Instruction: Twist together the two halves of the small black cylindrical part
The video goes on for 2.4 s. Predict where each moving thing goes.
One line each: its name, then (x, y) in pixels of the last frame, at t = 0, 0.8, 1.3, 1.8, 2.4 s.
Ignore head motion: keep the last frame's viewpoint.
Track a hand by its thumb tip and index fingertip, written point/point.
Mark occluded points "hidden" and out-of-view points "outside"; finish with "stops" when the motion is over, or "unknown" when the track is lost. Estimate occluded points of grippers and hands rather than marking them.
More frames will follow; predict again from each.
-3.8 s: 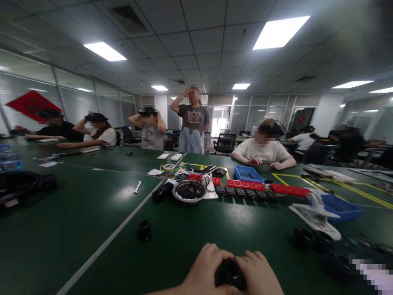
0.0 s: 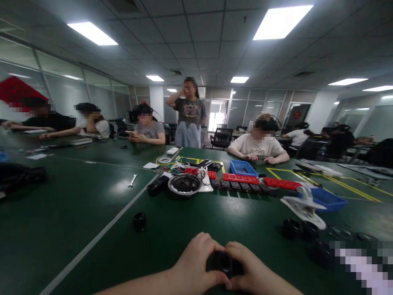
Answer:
right hand: (225, 293)/(222, 268) (223, 281)/(226, 267) (226, 285)/(223, 266) (228, 288)/(219, 265) (221, 284)/(218, 257)

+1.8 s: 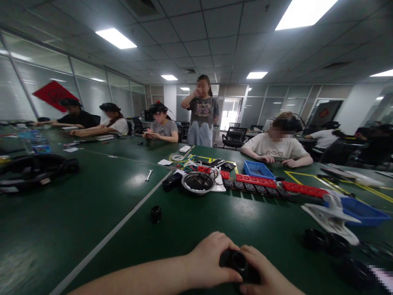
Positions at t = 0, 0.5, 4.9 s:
right hand: (243, 290)/(233, 266) (235, 285)/(232, 259) (233, 280)/(234, 263)

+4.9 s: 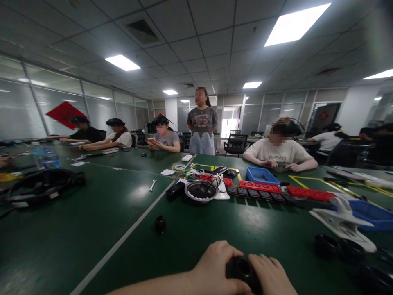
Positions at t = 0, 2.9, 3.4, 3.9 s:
left hand: outside/(244, 260) (250, 293)/(246, 261) (242, 274)/(244, 261) outside/(246, 268)

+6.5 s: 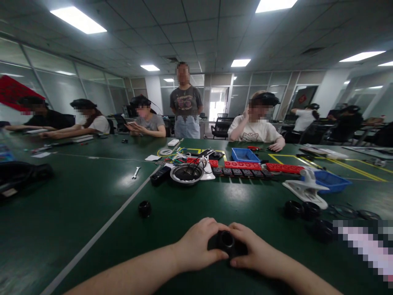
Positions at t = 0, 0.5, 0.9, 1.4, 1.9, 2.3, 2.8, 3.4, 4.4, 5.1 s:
black ring-shaped nut half: (227, 241) (224, 239) (224, 239) (224, 239) (226, 238) (228, 249) (221, 237) (224, 235) (224, 240) (224, 240)
black cylindrical threaded half: (227, 238) (225, 236) (226, 237) (224, 236) (226, 236) (228, 246) (222, 231) (224, 230) (223, 234) (223, 236)
left hand: (226, 259)/(231, 233) (225, 258)/(228, 231) (225, 261)/(230, 228) (226, 253)/(226, 229) (228, 262)/(226, 232) (230, 273)/(231, 241) (225, 255)/(223, 228) (225, 251)/(226, 230) (227, 253)/(228, 234) (228, 252)/(226, 235)
right hand: (232, 268)/(222, 242) (220, 261)/(224, 238) (231, 257)/(222, 243) (219, 259)/(222, 239) (223, 257)/(228, 246) (235, 272)/(226, 254) (223, 259)/(218, 234) (225, 245)/(225, 235) (222, 264)/(225, 240) (220, 256)/(228, 243)

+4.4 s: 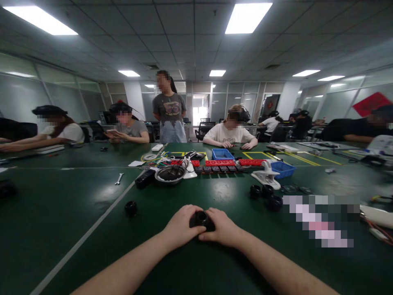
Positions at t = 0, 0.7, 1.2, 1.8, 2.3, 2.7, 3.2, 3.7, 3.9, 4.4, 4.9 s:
black ring-shaped nut half: (202, 220) (202, 221) (204, 223) (203, 222) (213, 210) (210, 214) (258, 227) (258, 202) hidden hidden hidden
black cylindrical threaded half: (202, 217) (202, 218) (204, 222) (201, 222) (196, 220) (199, 220) (210, 213) (210, 213) (211, 213) (237, 224) (258, 209)
left hand: (203, 229)/(204, 215) (204, 228)/(203, 216) (204, 233)/(208, 218) (204, 233)/(201, 224) (203, 228)/(198, 216) (197, 235)/(193, 226) (211, 260)/(210, 243) (210, 260)/(211, 239) (210, 252)/(210, 240) stops
right hand: (200, 239)/(203, 221) (199, 234)/(206, 223) (207, 240)/(207, 228) (198, 231)/(201, 215) (212, 218)/(212, 205) (211, 229)/(212, 215) (249, 230)/(255, 225) (254, 205)/(260, 208) (210, 216)/(218, 209) (236, 230)/(238, 231) unknown

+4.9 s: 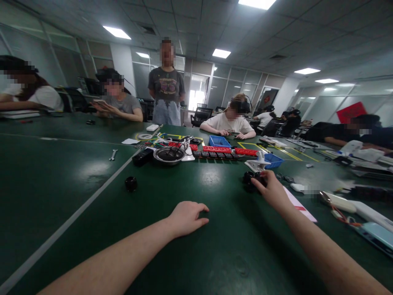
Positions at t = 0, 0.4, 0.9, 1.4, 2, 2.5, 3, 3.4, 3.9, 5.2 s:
black cylindrical threaded half: (251, 191) (268, 181) (256, 182) hidden hidden hidden hidden hidden hidden hidden
small black two-piece cylindrical part: (131, 184) (131, 184) (131, 184) (157, 199) (198, 222) (202, 224) (206, 220) (208, 216) (207, 216) (206, 214)
left hand: (208, 221)/(209, 212) (208, 218)/(209, 211) (208, 219)/(209, 212) (145, 171)/(137, 160) (202, 233)/(202, 213) (209, 236)/(210, 216) (212, 232)/(214, 210) (217, 227)/(209, 211) (215, 224)/(210, 210) (209, 226)/(211, 210)

